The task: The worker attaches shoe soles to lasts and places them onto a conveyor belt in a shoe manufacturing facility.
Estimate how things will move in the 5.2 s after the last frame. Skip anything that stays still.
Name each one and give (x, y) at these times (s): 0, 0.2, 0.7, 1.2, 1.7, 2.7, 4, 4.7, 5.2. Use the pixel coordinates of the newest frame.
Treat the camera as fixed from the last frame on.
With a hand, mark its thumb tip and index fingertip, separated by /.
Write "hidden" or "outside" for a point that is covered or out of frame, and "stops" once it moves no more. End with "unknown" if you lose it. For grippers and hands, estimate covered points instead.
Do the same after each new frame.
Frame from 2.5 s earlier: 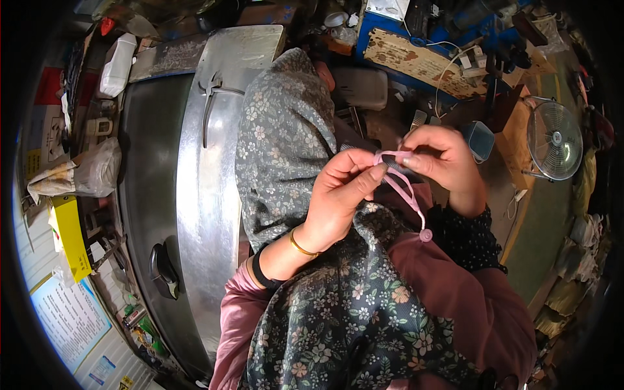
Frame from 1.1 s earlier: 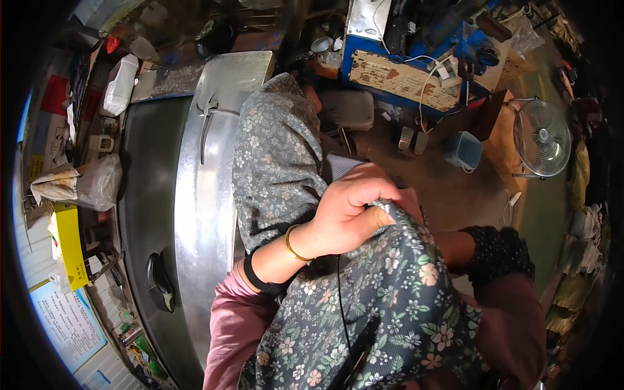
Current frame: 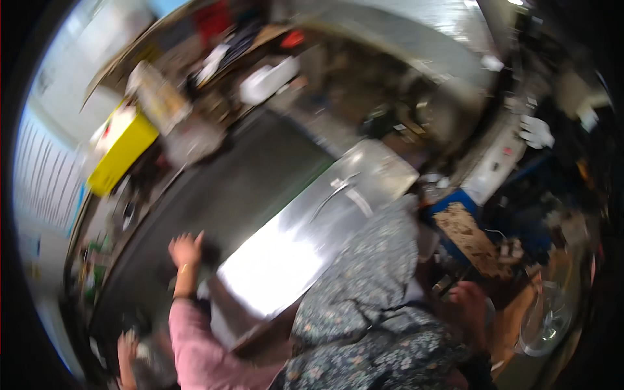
black shoe on a last with white insole: (198, 259) (206, 267) (234, 246) (442, 353) (411, 311) (414, 301) (410, 314) (421, 296) (412, 304)
left hand: (197, 244)/(186, 244) (185, 256)/(178, 256) (232, 270)/(228, 249) (392, 276)/(371, 226) (405, 258)/(389, 220) (393, 256)/(385, 230) (373, 226)/(392, 228) (405, 241)/(408, 228) (402, 240)/(404, 229)
right hand: (458, 292)/(457, 287) (441, 293)/(437, 288) (415, 240)/(411, 218) (393, 261)/(395, 245) (408, 243)/(409, 225) (401, 285)/(403, 265) (413, 261)/(402, 242) (413, 236)/(398, 231) (406, 249)/(401, 227)

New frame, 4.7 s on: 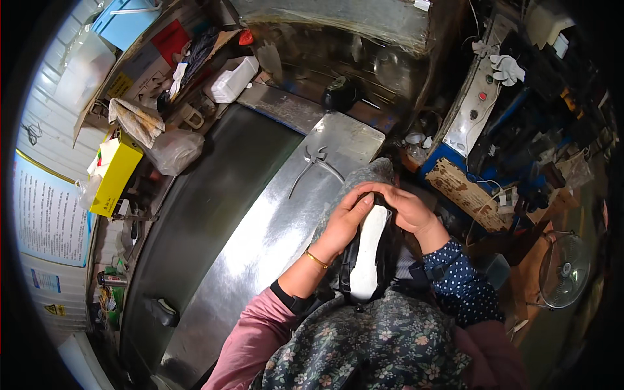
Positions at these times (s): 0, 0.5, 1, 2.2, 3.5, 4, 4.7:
black shoe on a last with white insole: (369, 246) (364, 250) (427, 277) hidden (369, 98) stops
black shoe on a last with white insole: (162, 312) (162, 312) (162, 312) (160, 306) (199, 233) (380, 271) (415, 267)
left hand: (370, 199)/(375, 186) (369, 199)/(373, 189) (409, 273)/(418, 261) (161, 314)/(164, 318) (184, 242)/(183, 247) (327, 195)/(347, 190) (358, 179)/(378, 183)
right hand: (379, 193)/(363, 191) (375, 208)/(366, 186) (465, 269)/(443, 263) (422, 213)/(420, 207) (366, 196)/(364, 174) (352, 212)/(357, 196) (384, 212)/(393, 198)

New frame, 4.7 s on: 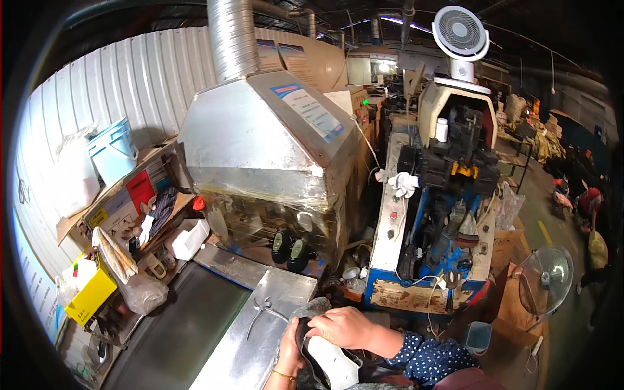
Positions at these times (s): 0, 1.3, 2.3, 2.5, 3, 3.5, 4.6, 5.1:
black shoe on a last with white insole: (330, 359) (300, 350) (297, 356) (294, 357) (297, 365) (291, 362) (352, 364) (262, 248)
left hand: (293, 319)/(310, 319) (306, 342)/(293, 327) (297, 368)/(288, 361) (292, 361)/(291, 358) (301, 327)/(305, 323) (310, 337)/(306, 322) (269, 333)/(262, 326) (275, 337)/(264, 328)
right hand: (313, 336)/(317, 326) (321, 352)/(331, 354) (318, 362)/(321, 343) (317, 362)/(322, 340) (313, 320)/(302, 320) (317, 328)/(304, 324) (411, 346)/(399, 354) (266, 269)/(266, 259)

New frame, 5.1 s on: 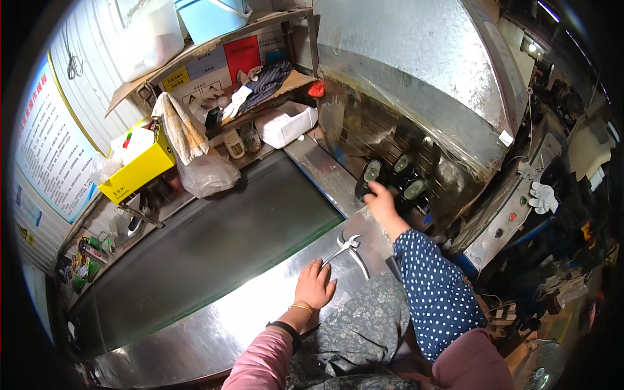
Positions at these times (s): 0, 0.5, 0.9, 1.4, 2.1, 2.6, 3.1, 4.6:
black shoe on a last with white insole: hidden hidden hidden hidden (151, 309) (151, 309) (151, 309) (194, 299)
left hand: (329, 283)/(322, 267) (318, 279)/(312, 263) (319, 280)/(313, 263) (319, 281)/(313, 264) (321, 281)/(315, 264) (326, 279)/(319, 263) (329, 278)/(323, 262) (187, 311)/(197, 308)
right hand: (358, 200)/(361, 188) (549, 347)/(516, 384) outside outside outside unknown

